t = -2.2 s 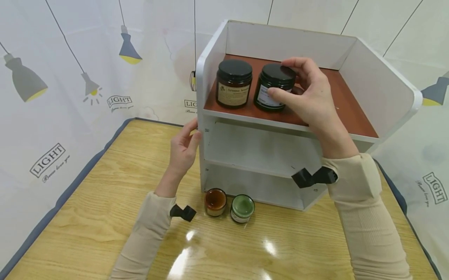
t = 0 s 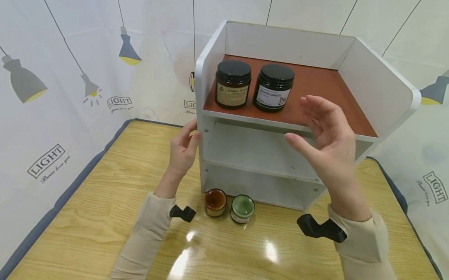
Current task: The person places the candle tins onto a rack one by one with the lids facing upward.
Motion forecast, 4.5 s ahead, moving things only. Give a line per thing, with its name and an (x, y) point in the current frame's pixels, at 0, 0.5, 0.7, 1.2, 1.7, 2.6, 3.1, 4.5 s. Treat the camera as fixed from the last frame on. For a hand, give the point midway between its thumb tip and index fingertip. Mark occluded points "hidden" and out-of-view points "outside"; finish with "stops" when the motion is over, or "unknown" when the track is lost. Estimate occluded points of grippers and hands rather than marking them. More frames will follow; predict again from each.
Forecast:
right hand: (293, 120) (290, 136) (288, 142) (281, 155) (277, 164) (264, 182) (259, 189) (254, 196)

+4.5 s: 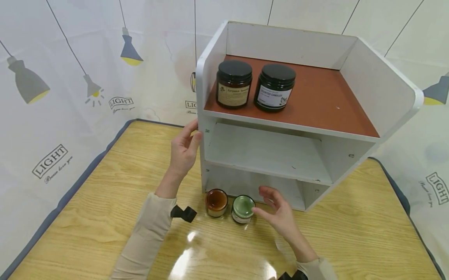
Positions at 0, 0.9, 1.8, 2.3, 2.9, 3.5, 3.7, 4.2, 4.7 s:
green candle jar with white label: (243, 208) (243, 208) (244, 209) (244, 209) (247, 209) (255, 205) (257, 204) (262, 202) (269, 199)
right hand: (256, 196) (247, 206) (243, 207) (244, 207) (246, 207) (253, 204) (254, 203) (260, 201) (267, 198)

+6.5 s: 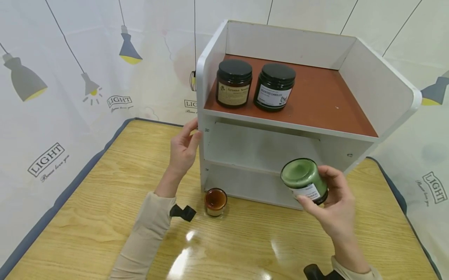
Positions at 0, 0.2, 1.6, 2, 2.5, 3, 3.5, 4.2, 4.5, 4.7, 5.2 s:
green candle jar with white label: (304, 182) (309, 181) (347, 145) (356, 118) (344, 104) (334, 98) (324, 95) (319, 95) (318, 94) stops
right hand: (303, 181) (306, 179) (352, 133) (355, 109) (337, 95) (323, 90) (314, 87) (310, 88) stops

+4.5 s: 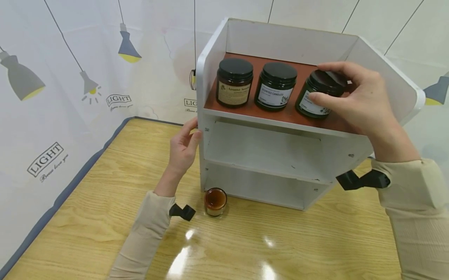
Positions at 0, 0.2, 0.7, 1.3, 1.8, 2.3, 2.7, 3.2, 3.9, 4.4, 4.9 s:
right hand: (310, 87) (309, 87) (309, 85) (330, 82) (338, 94) (333, 118) (320, 132) (299, 151) (275, 167) (257, 176) (245, 182)

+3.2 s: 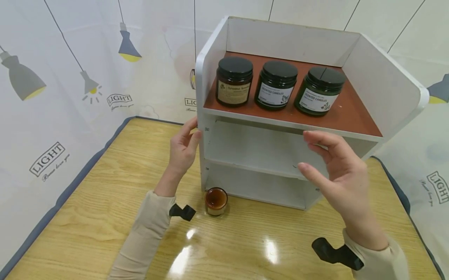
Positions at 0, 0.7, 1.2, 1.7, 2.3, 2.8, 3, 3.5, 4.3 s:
right hand: (299, 150) (275, 167) (258, 175) (245, 182) (231, 192) (229, 191) (228, 192) (221, 197) (216, 199)

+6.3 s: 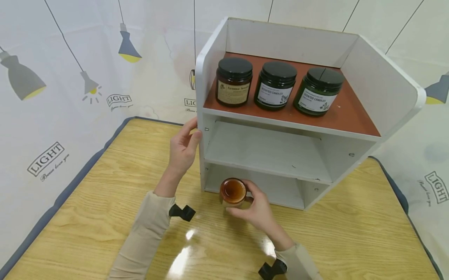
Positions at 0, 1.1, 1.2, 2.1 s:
amber candle jar with tan label: (233, 192) (255, 188) (256, 188) (285, 184)
right hand: (231, 191) (250, 188) (252, 189) (279, 184)

